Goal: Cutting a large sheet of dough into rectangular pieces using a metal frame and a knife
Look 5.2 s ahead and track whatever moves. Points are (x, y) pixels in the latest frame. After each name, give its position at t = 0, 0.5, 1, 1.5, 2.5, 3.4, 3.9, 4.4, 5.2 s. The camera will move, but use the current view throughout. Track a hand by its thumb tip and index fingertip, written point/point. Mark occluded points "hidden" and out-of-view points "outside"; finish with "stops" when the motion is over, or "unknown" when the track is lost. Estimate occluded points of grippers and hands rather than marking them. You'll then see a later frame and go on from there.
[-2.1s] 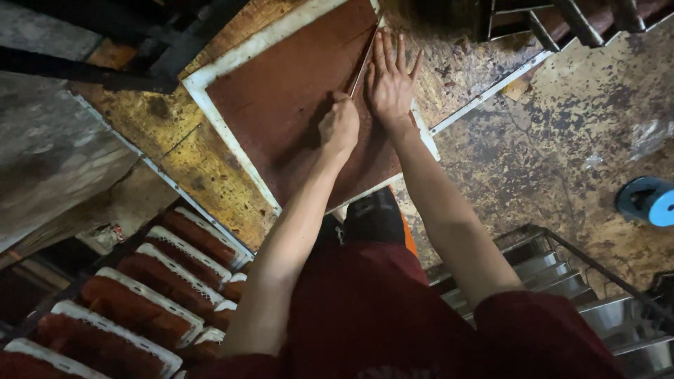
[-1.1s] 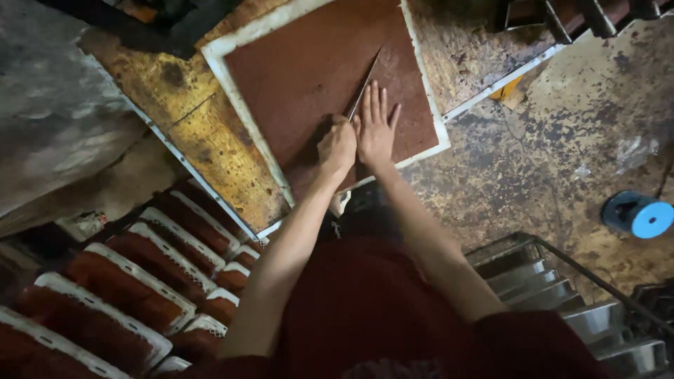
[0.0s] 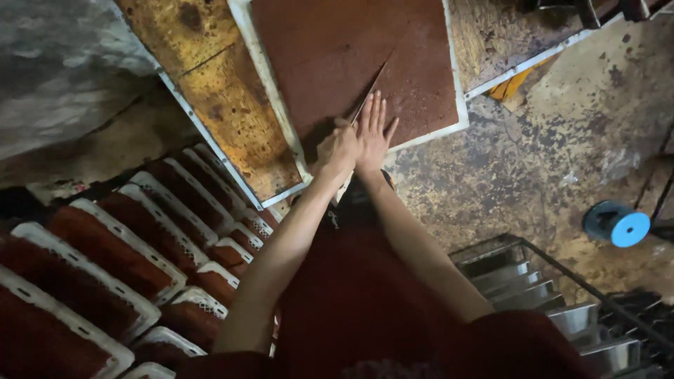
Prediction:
long kitchen knife: (362, 106) (342, 142) (345, 134) (329, 158) (309, 183) (306, 129) (308, 123) outside outside
left hand: (352, 128)/(342, 129) (325, 170)/(318, 157) (334, 158)/(331, 163) (304, 191)/(298, 182) (303, 200)/(289, 195) (317, 170)/(306, 159) (315, 151)/(299, 146) outside outside
right hand: (356, 121)/(372, 95) (350, 131)/(366, 105) (341, 145)/(354, 120) (337, 145)/(352, 121) (338, 146)/(354, 121) (326, 174)/(341, 145) (369, 132)/(392, 106) outside outside

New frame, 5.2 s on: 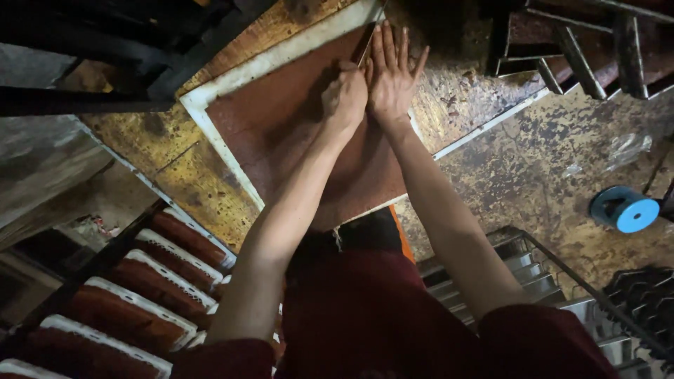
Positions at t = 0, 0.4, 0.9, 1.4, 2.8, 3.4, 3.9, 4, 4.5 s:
long kitchen knife: (365, 51) (356, 71) (344, 107) (341, 124) (317, 162) (303, 191) (294, 211) (290, 218) (280, 240)
left hand: (353, 73)/(349, 76) (345, 100)/(339, 104) (337, 133)/(325, 136) (332, 145)/(323, 144) (307, 184)/(305, 185) (296, 207)/(289, 208) (285, 227)/(281, 228) (275, 234)/(281, 232) (281, 264)/(268, 258)
right hand: (366, 56)/(378, 25) (370, 54)/(381, 22) (370, 57)/(383, 24) (341, 132)/(351, 102) (317, 175)/(327, 151) (301, 201)/(310, 177) (293, 212)/(303, 189) stops

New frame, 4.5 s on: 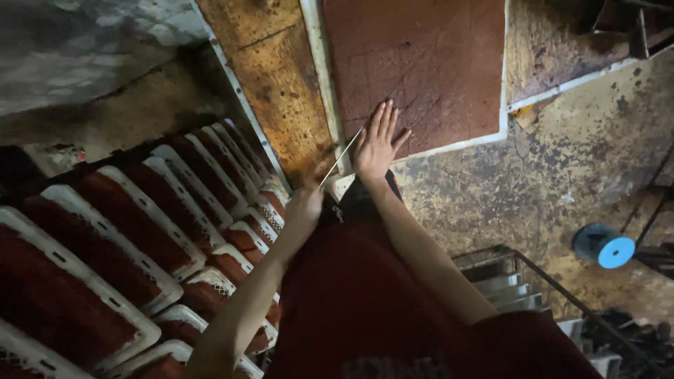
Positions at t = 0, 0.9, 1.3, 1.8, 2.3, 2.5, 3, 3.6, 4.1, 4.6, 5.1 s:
long kitchen knife: (333, 166) (321, 141) outside outside (433, 12) (424, 21) (407, 45) (380, 79) (366, 96) (346, 126) (335, 139)
left hand: (329, 192)/(312, 186) (319, 164)/(301, 164) (438, 16)/(428, 19) (446, 1)/(434, 5) (406, 34)/(406, 37) (396, 50)/(395, 47) (380, 72)/(378, 73) (359, 95)/(353, 98) (342, 111)/(342, 113) (330, 144)/(327, 146) (323, 159)/(310, 149)
right hand: (364, 132)/(383, 107) (348, 146)/(367, 105) (442, 26)/outside outside outside outside (430, 31)/outside (397, 67)/(418, 37) (374, 91)/(394, 64) (364, 104)/(384, 76) (364, 104)/(385, 76)

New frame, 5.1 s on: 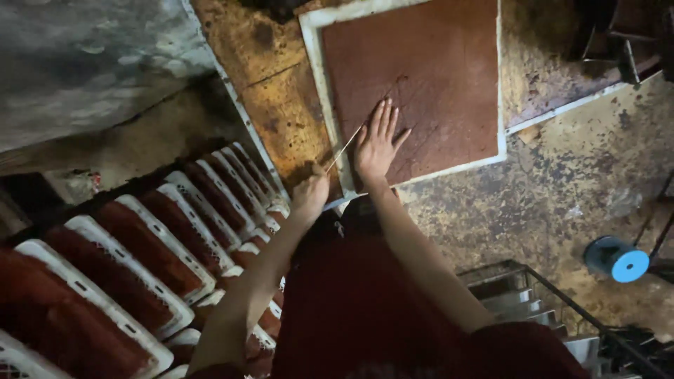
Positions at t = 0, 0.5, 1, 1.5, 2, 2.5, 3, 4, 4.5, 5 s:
long kitchen knife: (337, 156) (306, 160) (413, 11) (421, 6) (387, 51) (375, 67) (352, 98) (332, 129) (333, 94) (380, 22)
left hand: (325, 175)/(312, 165) (305, 190)/(289, 186) (399, 41)/(388, 50) (412, 30)/(398, 35) (371, 77)/(361, 78) (359, 88)/(348, 92) (336, 115)/(330, 123) (314, 155)/(303, 152) (326, 125)/(312, 123) (378, 37)/(364, 39)
right hand: (364, 123)/(383, 97) (342, 128)/(369, 95) (395, 61)/(417, 32) (417, 21)/outside (418, 24)/outside (379, 75)/(396, 44) (363, 93)/(380, 64) (364, 95)/(380, 66) (346, 94)/(369, 59) (379, 31)/(394, 2)

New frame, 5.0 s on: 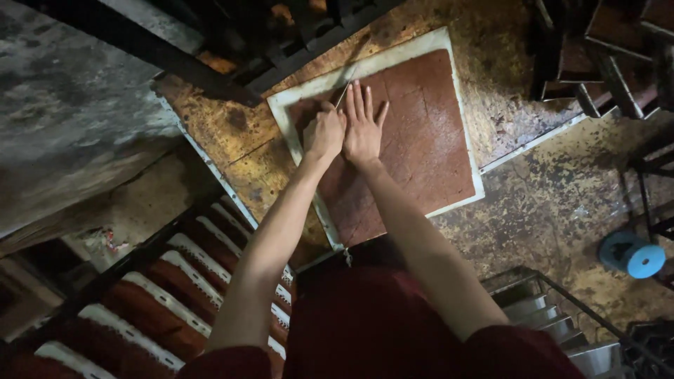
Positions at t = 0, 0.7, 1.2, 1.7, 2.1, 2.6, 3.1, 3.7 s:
long kitchen knife: (342, 95) (328, 128) (309, 164) (294, 183) (286, 202) (308, 118) (310, 117) (275, 194)
left hand: (342, 110)/(330, 110) (318, 150)/(312, 155) (294, 172)/(305, 182) (285, 211)/(283, 213) (277, 228)/(266, 229) (306, 128)/(299, 131) (305, 127)/(300, 138) (276, 218)/(266, 225)
right hand: (340, 111)/(349, 84) (337, 124)/(349, 97) (323, 146)/(334, 116) (325, 146)/(334, 116) (326, 143)/(336, 116) (305, 140)/(314, 112) (309, 138)/(314, 108) (292, 142)/(299, 105)

